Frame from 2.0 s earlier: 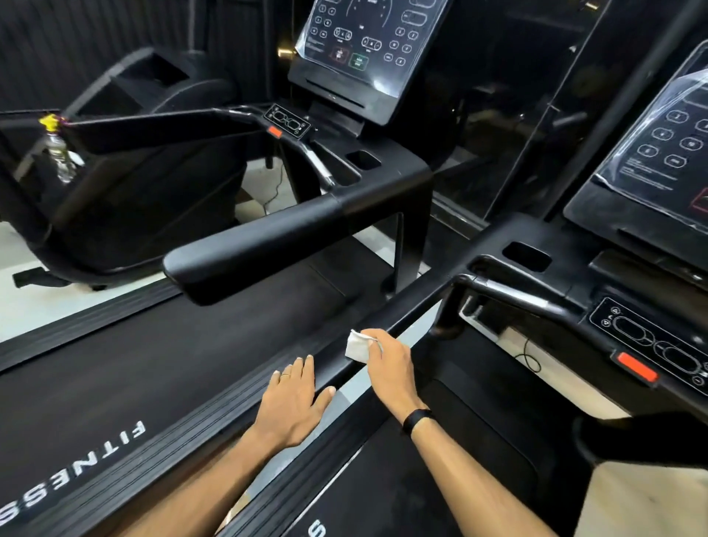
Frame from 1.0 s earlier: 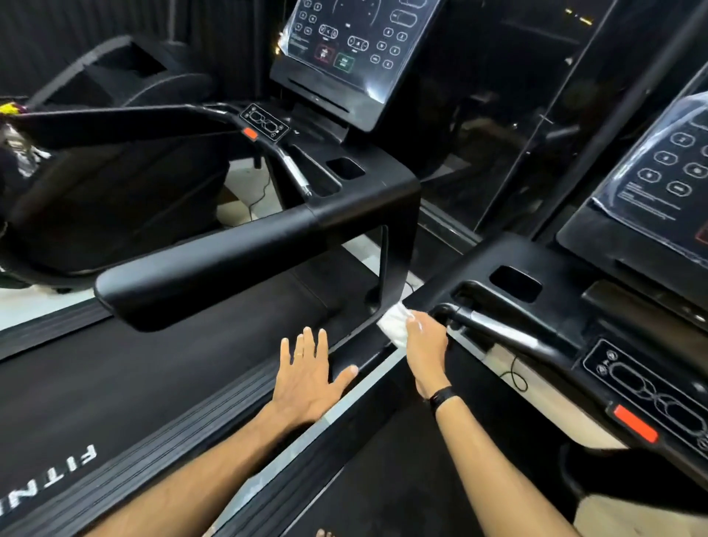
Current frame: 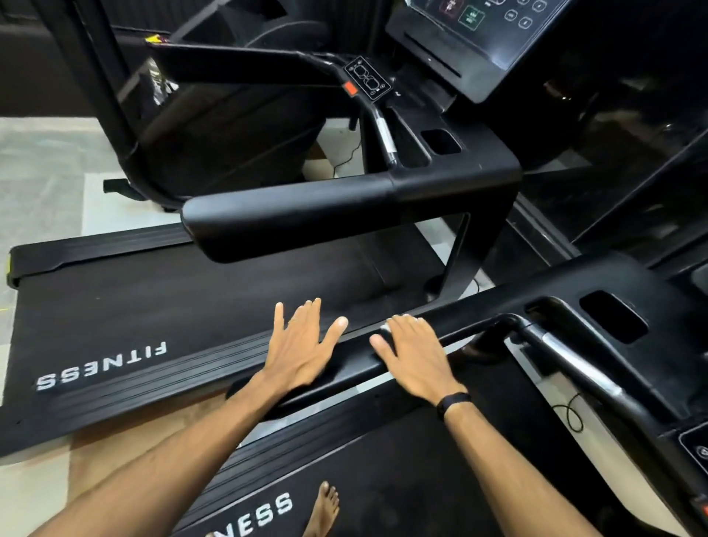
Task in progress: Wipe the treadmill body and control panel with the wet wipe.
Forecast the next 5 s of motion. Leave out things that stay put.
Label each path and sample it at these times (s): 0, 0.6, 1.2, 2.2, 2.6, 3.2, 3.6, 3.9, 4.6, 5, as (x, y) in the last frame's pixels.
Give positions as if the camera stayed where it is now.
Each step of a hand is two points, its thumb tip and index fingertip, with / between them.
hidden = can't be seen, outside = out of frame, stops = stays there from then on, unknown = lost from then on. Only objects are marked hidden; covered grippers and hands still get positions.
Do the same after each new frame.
white wet wipe: (386, 327) hidden hidden hidden hidden hidden hidden hidden (372, 338) (310, 355)
left hand: (341, 319)/(316, 296) (224, 344)/(213, 328) (227, 328)/(217, 322) (323, 325)/(301, 312) (347, 338)/(326, 361) (358, 334)/(335, 357) (343, 319)/(328, 330) (323, 304)/(309, 315) (302, 295)/(302, 320) (255, 310)/(261, 330)
right hand: (374, 334)/(389, 334) (196, 412)/(230, 398) (256, 356)/(292, 371) (336, 330)/(355, 345) (416, 310)/(423, 323) (411, 302)/(428, 317) (443, 296)/(449, 312) (327, 340)/(346, 348) (375, 372)/(362, 341) (276, 390)/(292, 378)

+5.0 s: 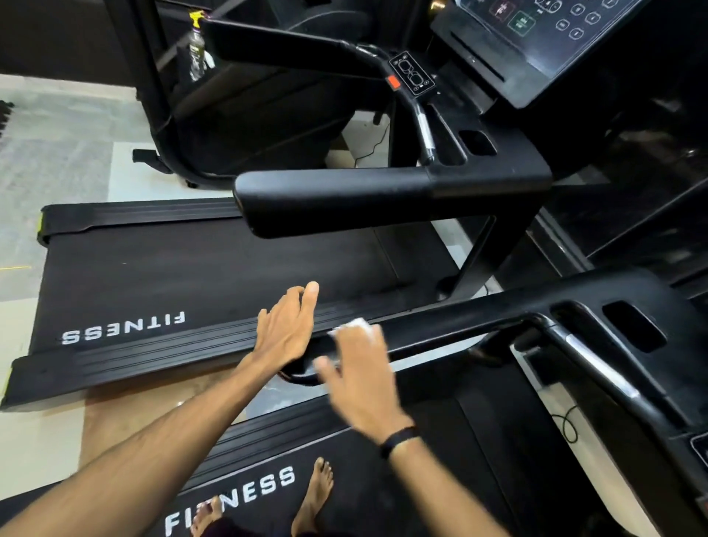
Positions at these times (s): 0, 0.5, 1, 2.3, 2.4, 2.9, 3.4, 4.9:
white wet wipe: (353, 328) (353, 332) (363, 362) hidden hidden hidden hidden hidden
left hand: (308, 281)/(307, 302) (269, 301)/(275, 324) (316, 326)/(309, 357) (448, 317)/(441, 304) (467, 314)/(453, 302) (479, 315)/(461, 299) (482, 319)/(457, 300) (292, 296)/(319, 327)
right hand: (321, 356)/(335, 348) (316, 348)/(332, 345) (316, 348)/(367, 368) (480, 329)/(453, 328) (526, 321)/(502, 324) (537, 314)/(509, 322) (534, 314)/(506, 322) (333, 351)/(371, 368)

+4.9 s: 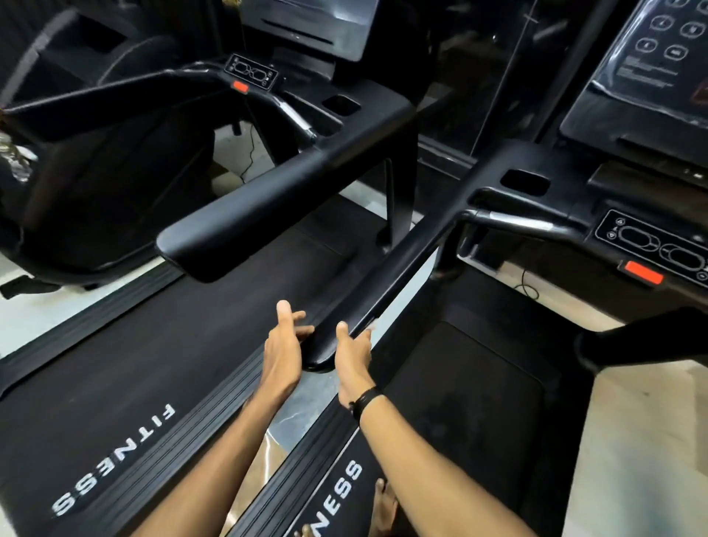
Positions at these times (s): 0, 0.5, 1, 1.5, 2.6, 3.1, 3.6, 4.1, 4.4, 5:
white wet wipe: hidden hidden hidden (346, 354) (602, 498) outside outside (674, 405) outside hidden
left hand: (283, 298)/(315, 313) (259, 311)/(299, 324) (280, 323)/(307, 337) (302, 323)/(319, 338) (592, 487)/(599, 495) outside outside (689, 380)/(682, 377) outside unknown
right hand: (337, 327)/(372, 323) (323, 337)/(331, 341) (307, 345)/(359, 337) (340, 361)/(352, 375) (602, 495)/(599, 482) outside outside (705, 415)/(697, 408) outside unknown

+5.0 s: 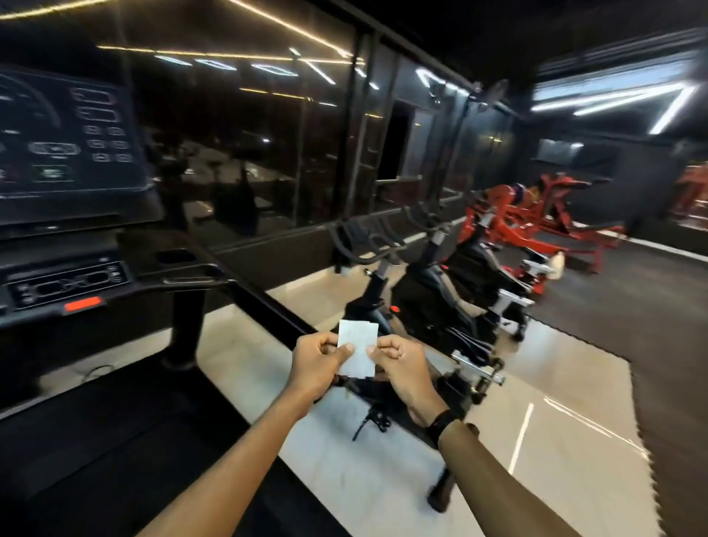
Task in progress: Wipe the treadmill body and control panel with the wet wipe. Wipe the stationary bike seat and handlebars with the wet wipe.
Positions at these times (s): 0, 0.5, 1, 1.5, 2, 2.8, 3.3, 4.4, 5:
white wet wipe: (357, 348) (627, 427) outside outside outside outside outside outside (604, 366)
left hand: (348, 349)/(348, 351) (607, 419)/(610, 426) outside outside outside outside outside outside (595, 366)/(595, 367)
right hand: (370, 350)/(368, 351) (648, 440)/(647, 441) outside outside outside outside outside outside (608, 364)/(609, 362)

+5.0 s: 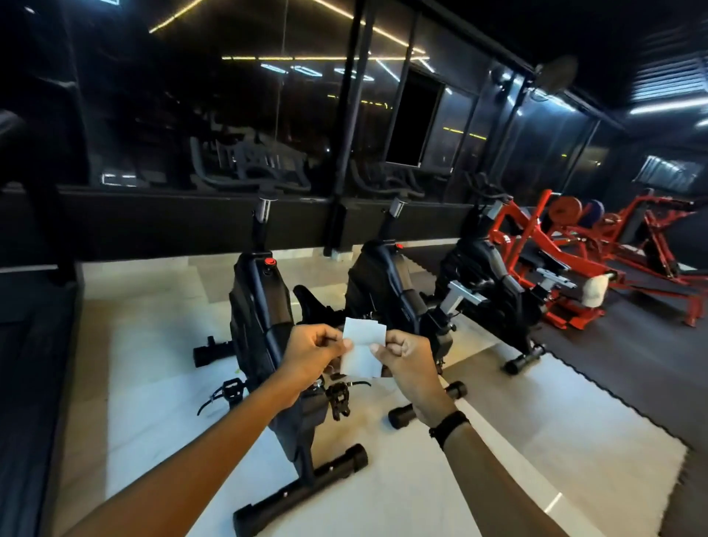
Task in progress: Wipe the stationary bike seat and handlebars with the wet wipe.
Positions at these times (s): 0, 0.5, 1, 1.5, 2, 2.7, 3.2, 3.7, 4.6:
white wet wipe: (363, 347) (331, 309) (347, 300) (330, 321) (325, 319) (307, 322) (303, 332) (300, 324) hidden
left hand: (347, 343)/(346, 345) (320, 309)/(319, 311) (319, 307)/(321, 304) (307, 333)/(307, 327) (309, 330)/(307, 324) (308, 327)/(302, 330) (297, 330)/(294, 330) (280, 334)/(278, 335) (289, 322)/(291, 323)
right hand: (374, 346)/(367, 338) (342, 310)/(340, 308) (351, 298)/(353, 301) (331, 331)/(326, 328) (331, 320)/(326, 325) (318, 322)/(306, 322) (318, 334)/(306, 337) (313, 324)/(307, 334) (299, 318)/(296, 319)

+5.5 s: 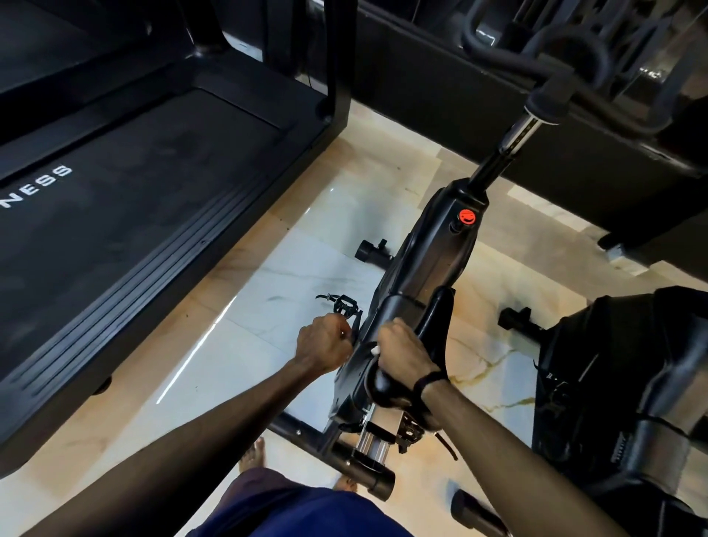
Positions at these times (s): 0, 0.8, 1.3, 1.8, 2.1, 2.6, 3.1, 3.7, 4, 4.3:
white wet wipe: (376, 350) (379, 359) (380, 365) (383, 385) (384, 396) (404, 392) (401, 394) (404, 401) (435, 419) (454, 407)
left hand: (342, 339)/(349, 336) (343, 339)/(352, 336) (353, 342)/(364, 338) (359, 346)/(371, 345) (363, 355)/(372, 353) (366, 361)/(380, 357) (383, 361)/(388, 353) (386, 361)/(394, 354) stops
right hand: (388, 344)/(380, 343) (355, 380)/(369, 375) (379, 404)/(363, 386) (366, 399)/(362, 397) (402, 434)/(381, 418) (405, 405)/(404, 400) (401, 408)/(403, 411) (403, 415)/(407, 409) (431, 430)/(440, 421) (456, 417)/(454, 410)

